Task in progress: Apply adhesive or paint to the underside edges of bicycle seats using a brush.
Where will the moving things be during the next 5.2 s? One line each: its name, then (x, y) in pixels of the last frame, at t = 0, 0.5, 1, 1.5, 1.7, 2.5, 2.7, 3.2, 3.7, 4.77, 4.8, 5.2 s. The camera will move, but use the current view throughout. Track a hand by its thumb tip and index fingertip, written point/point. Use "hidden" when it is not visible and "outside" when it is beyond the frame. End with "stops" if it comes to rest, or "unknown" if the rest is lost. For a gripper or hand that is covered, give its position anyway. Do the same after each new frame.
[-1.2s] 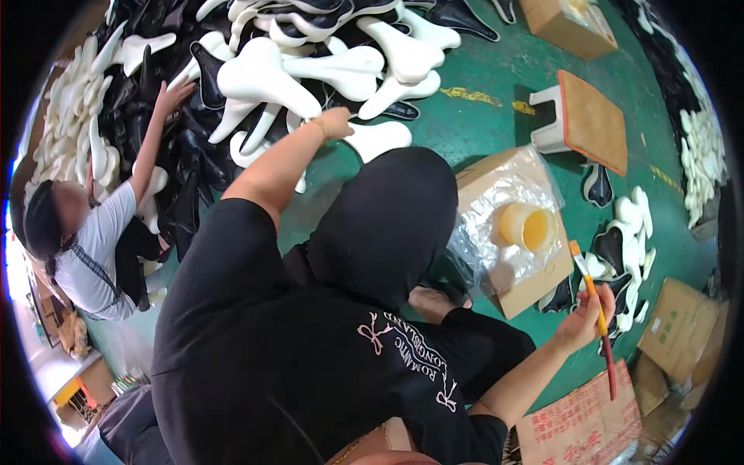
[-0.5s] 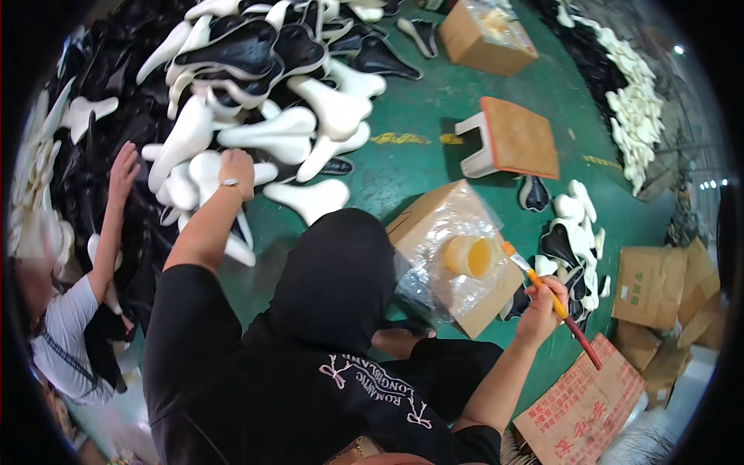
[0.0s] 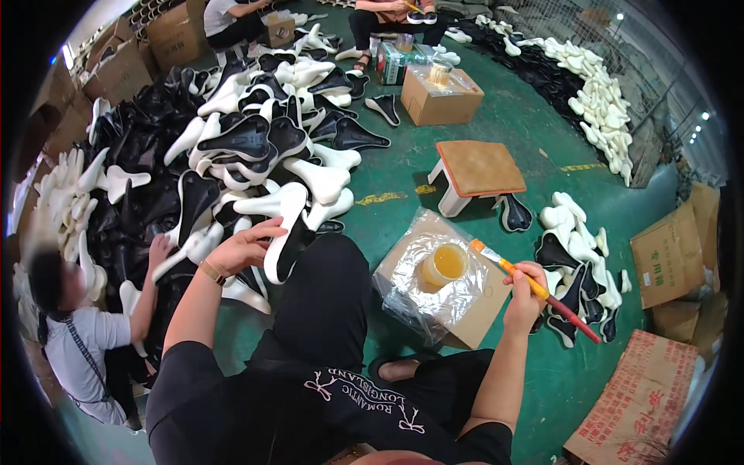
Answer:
paintbrush with red and yellow handle: (537, 288) (522, 298) (496, 286) (513, 284) (514, 287) (513, 284) (510, 280) (517, 283) (505, 282) (483, 307) (482, 308) (500, 296)
white bicycle seat with black underside: (282, 227) (289, 185) (387, 215) (402, 277) (405, 277) (409, 257) (409, 253) (413, 252) (421, 246) (427, 232) stops
left hand: (267, 247)/(284, 229) (274, 224)/(266, 189) (366, 205)/(388, 233) (396, 260)/(396, 285) (400, 263)/(402, 285) (399, 270)/(407, 251) (398, 268)/(406, 245) (392, 281)/(407, 244) (414, 280)/(414, 229) (427, 227)/(425, 215) stops
right hand: (516, 273)/(517, 269) (495, 278)/(496, 274) (467, 274)/(469, 269) (487, 273)/(488, 268) (486, 274)/(487, 269) (479, 274)/(480, 269) (483, 269)/(483, 265) (483, 277)/(484, 274) (474, 271)/(475, 268) (439, 299)/(439, 292) (440, 298)/(440, 290) (470, 276)/(472, 271)

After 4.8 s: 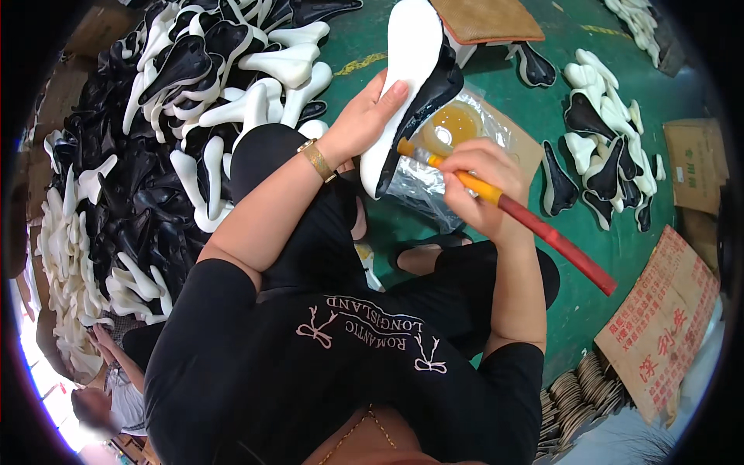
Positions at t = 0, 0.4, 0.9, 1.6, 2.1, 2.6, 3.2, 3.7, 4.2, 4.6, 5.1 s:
paintbrush with red and yellow handle: (506, 202) (531, 183) (524, 150) (543, 170) (562, 155) (533, 153) (549, 168) (544, 177) (529, 142) (553, 154) (513, 177)
white bicycle seat with black underside: (413, 91) (413, 88) (327, 123) (341, 131) (376, 174) (375, 158) (379, 157) (380, 150) (400, 100) (407, 109) (383, 93)
left hand: (408, 84)/(407, 69) (401, 81)/(406, 64) (354, 102)/(348, 60) (395, 135)/(405, 99) (409, 150)/(431, 119) (412, 135)/(429, 104) (413, 137)/(436, 108) (415, 130)/(437, 102) (410, 79)/(426, 48) (421, 76)/(436, 48) (406, 55)/(411, 30)
right hand: (442, 187)/(440, 177) (485, 151)/(486, 142) (483, 139)/(485, 135) (500, 135)/(504, 130) (507, 132)/(505, 132) (494, 132)/(496, 126) (494, 163)/(497, 156) (488, 166)/(489, 160) (490, 129)/(493, 125) (510, 141)/(513, 135) (472, 174)/(474, 165)

